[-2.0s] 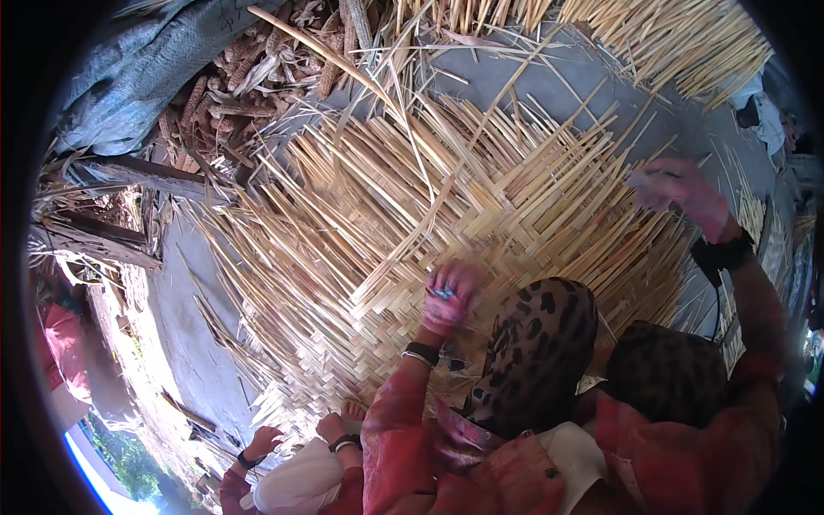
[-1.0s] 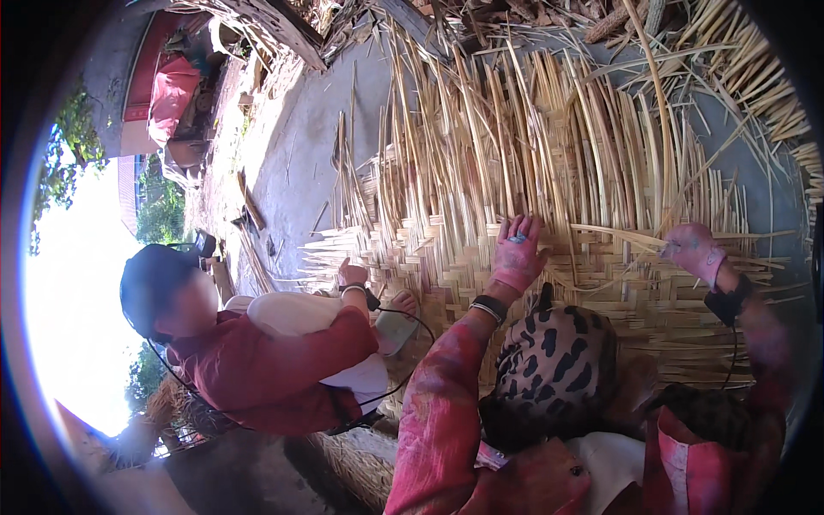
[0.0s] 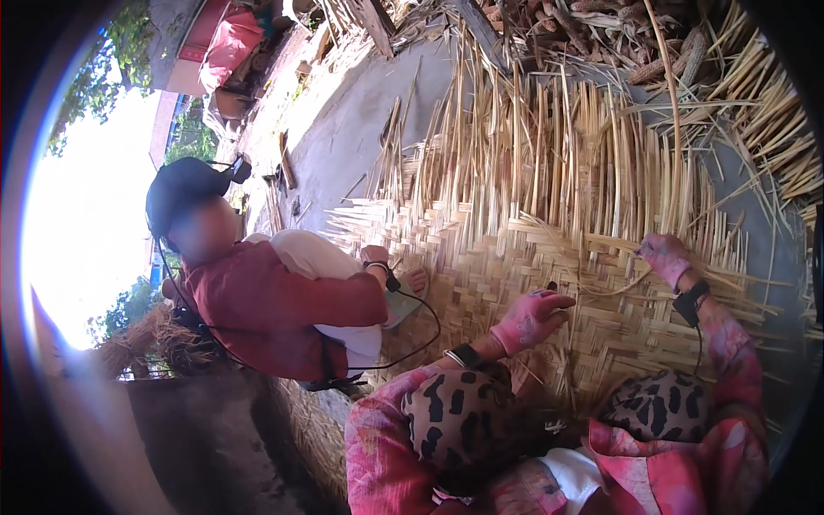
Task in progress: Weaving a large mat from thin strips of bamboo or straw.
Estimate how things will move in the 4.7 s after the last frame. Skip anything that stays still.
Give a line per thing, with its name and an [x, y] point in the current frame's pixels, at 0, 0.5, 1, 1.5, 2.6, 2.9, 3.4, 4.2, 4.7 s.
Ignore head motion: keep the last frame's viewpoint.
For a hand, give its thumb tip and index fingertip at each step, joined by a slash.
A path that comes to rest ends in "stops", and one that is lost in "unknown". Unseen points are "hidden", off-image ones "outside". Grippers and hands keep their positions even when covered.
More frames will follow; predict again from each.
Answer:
left hand: [557, 317]/[564, 302] [481, 240]/[470, 226] [425, 222]/[403, 222] [442, 220]/[417, 213] [464, 259]/[444, 244] [457, 251]/[446, 242] [401, 204]/[383, 207] [413, 202]/[388, 206] [419, 206]/[390, 209]
right hand: [641, 247]/[645, 250] [652, 248]/[658, 253] [652, 264]/[657, 272] [666, 270]/[672, 266] [655, 266]/[658, 265] [661, 266]/[659, 265] [660, 267]/[660, 268] [656, 271]/[662, 271] [678, 264]/[683, 268]

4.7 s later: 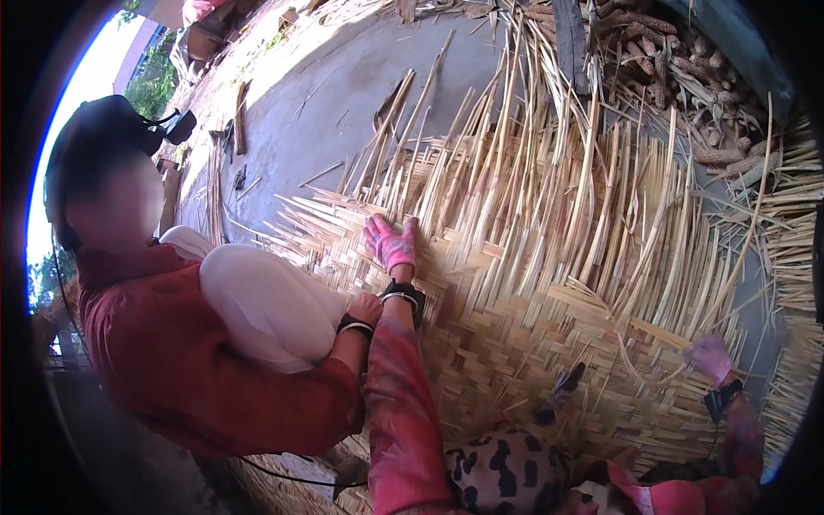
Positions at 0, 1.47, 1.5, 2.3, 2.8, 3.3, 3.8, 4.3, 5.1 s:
long flat split reed strip: [661, 333] [641, 323] [641, 323] [670, 341] [664, 322] [650, 320] stops
left hand: [413, 220]/[374, 213] [415, 211]/[390, 196] [415, 212]/[389, 197] [428, 225]/[395, 211] [406, 216]/[371, 218] unknown
right hand: [688, 350]/[690, 355] [647, 333]/[641, 336] [647, 333]/[641, 336] [731, 405]/[729, 380] [731, 360]/[733, 345] [691, 352]/[691, 336] [664, 372]/[661, 367] [659, 373]/[656, 369] [702, 332]/[701, 320]

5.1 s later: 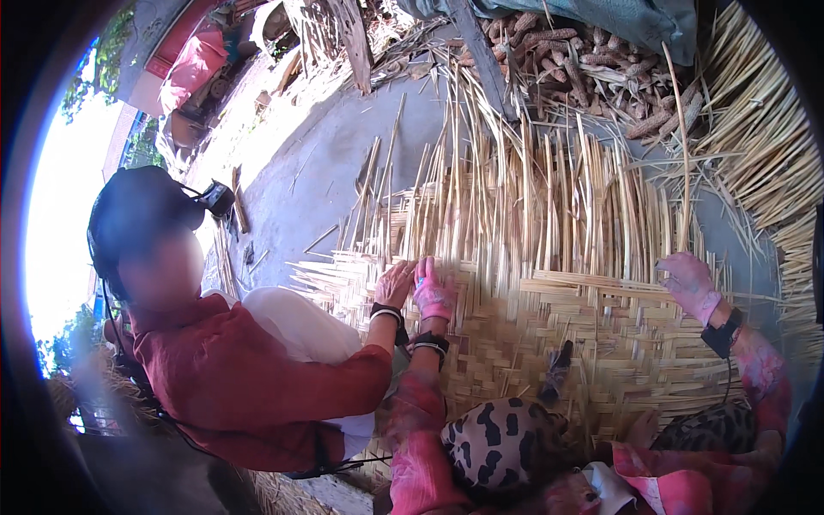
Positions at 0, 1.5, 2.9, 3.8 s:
long flat split reed strip: [631, 286] [640, 346] [624, 369] [610, 360]
flat pale reed strip: hidden [602, 221] [615, 224] [580, 150]
left hand: [457, 276]/[436, 257] [578, 283]/[566, 282] [596, 284]/[589, 289] [589, 287]/[584, 298]
right hand: [668, 277]/[663, 267] [655, 350]/[649, 344] [609, 264]/[613, 257] [578, 187]/[575, 178]

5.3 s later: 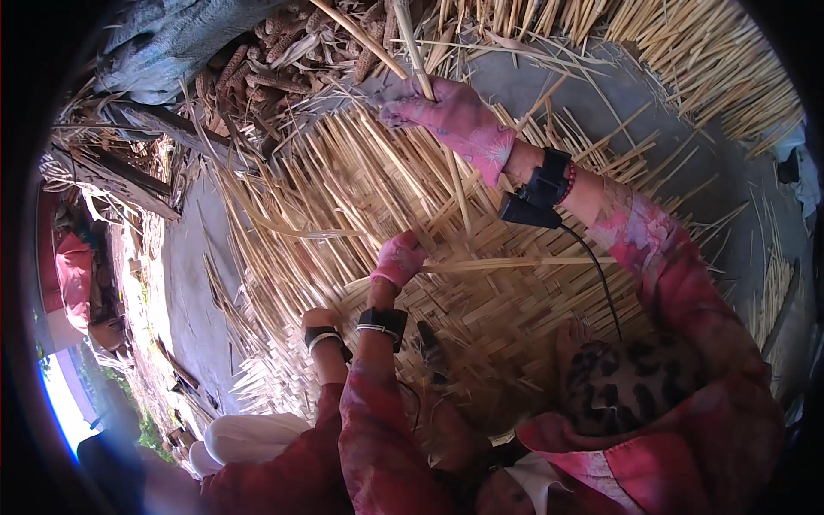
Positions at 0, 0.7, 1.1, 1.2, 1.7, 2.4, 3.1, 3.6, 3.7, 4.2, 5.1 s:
long flat split reed strip: [515, 263] [495, 282] [489, 295] [489, 300] [500, 290] [498, 296] [510, 295] [486, 215] stops
flat pale reed strip: [425, 90] [376, 170] [388, 227] [386, 225] [394, 215] [392, 228] [399, 194] [414, 269] [415, 270] [408, 251] [400, 142]
left hand: [425, 250]/[422, 245] [410, 275]/[378, 255] [397, 282]/[388, 283] [399, 284]/[387, 277] [421, 286]/[403, 254] [433, 282]/[409, 253] [433, 284]/[407, 254] [442, 256]/[442, 251] [440, 255]/[441, 252] [434, 246]/[425, 237] [417, 268]/[412, 257]
right hand: [390, 123]/[378, 101] [457, 224]/[464, 216] [462, 229]/[466, 220] [459, 231]/[464, 221] [456, 231]/[462, 218] [460, 231]/[463, 225] [478, 205]/[483, 198] [487, 274]/[489, 272] [498, 260]/[497, 255] [503, 268]/[500, 261] [435, 230]/[439, 227]

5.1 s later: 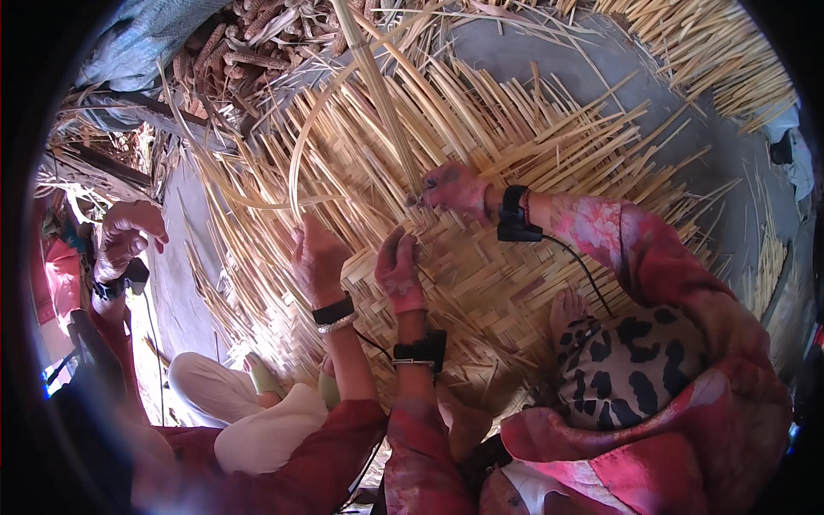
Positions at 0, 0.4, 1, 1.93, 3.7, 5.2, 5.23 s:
flat pale reed strip: [384, 109] [428, 107] [365, 119] [375, 148] [425, 106] hidden hidden
narrow straw-colored reed strip: hidden hidden hidden [338, 173] [417, 109] [368, 156] [368, 156]
left hand: [404, 240]/[399, 230] [412, 242]/[404, 231] [422, 231]/[413, 221] [384, 223]/[371, 213] [437, 201]/[427, 217] [458, 193]/[444, 176] [461, 194]/[443, 173]
right hand: [422, 200]/[426, 197] [424, 206]/[423, 198] [421, 204]/[418, 198] [407, 195]/[413, 196] [449, 169]/[455, 165] [498, 149]/[501, 142] [502, 154]/[508, 149]

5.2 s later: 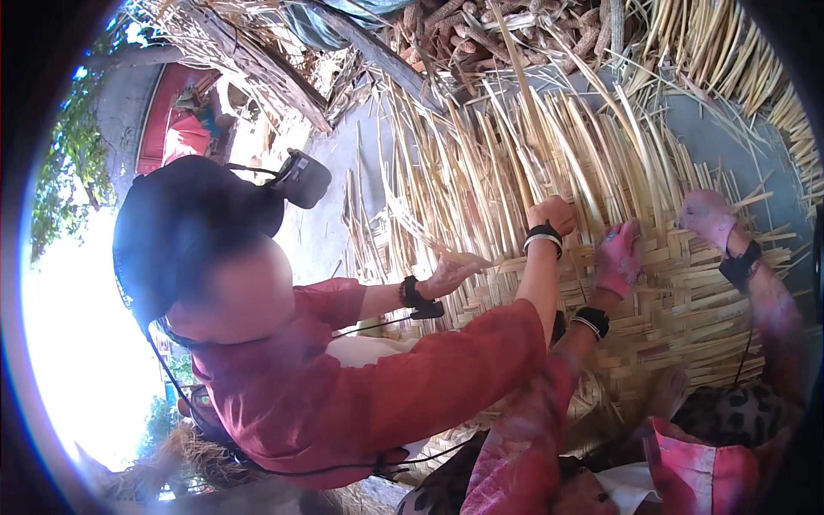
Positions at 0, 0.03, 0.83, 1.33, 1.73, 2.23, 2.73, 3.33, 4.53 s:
long flat split reed strip: [406, 221] [406, 221] [406, 221] [406, 221] [406, 221] [406, 221] [406, 221] [406, 221] [696, 265]
left hand: [637, 242]/[632, 222] [640, 244]/[634, 219] [637, 285]/[633, 247] [619, 289]/[613, 249] [625, 297]/[618, 258] [519, 263]/[496, 233] [616, 227]/[625, 204] [634, 311]/[631, 275] [684, 274]/[683, 262]
right hand: [681, 221]/[684, 216] [681, 226]/[686, 224] [685, 234]/[692, 234] [667, 259]/[672, 257] [680, 229]/[680, 225] [669, 221]/[663, 208] [675, 235]/[683, 235] [669, 242]/[658, 228] [722, 275]/[721, 275]

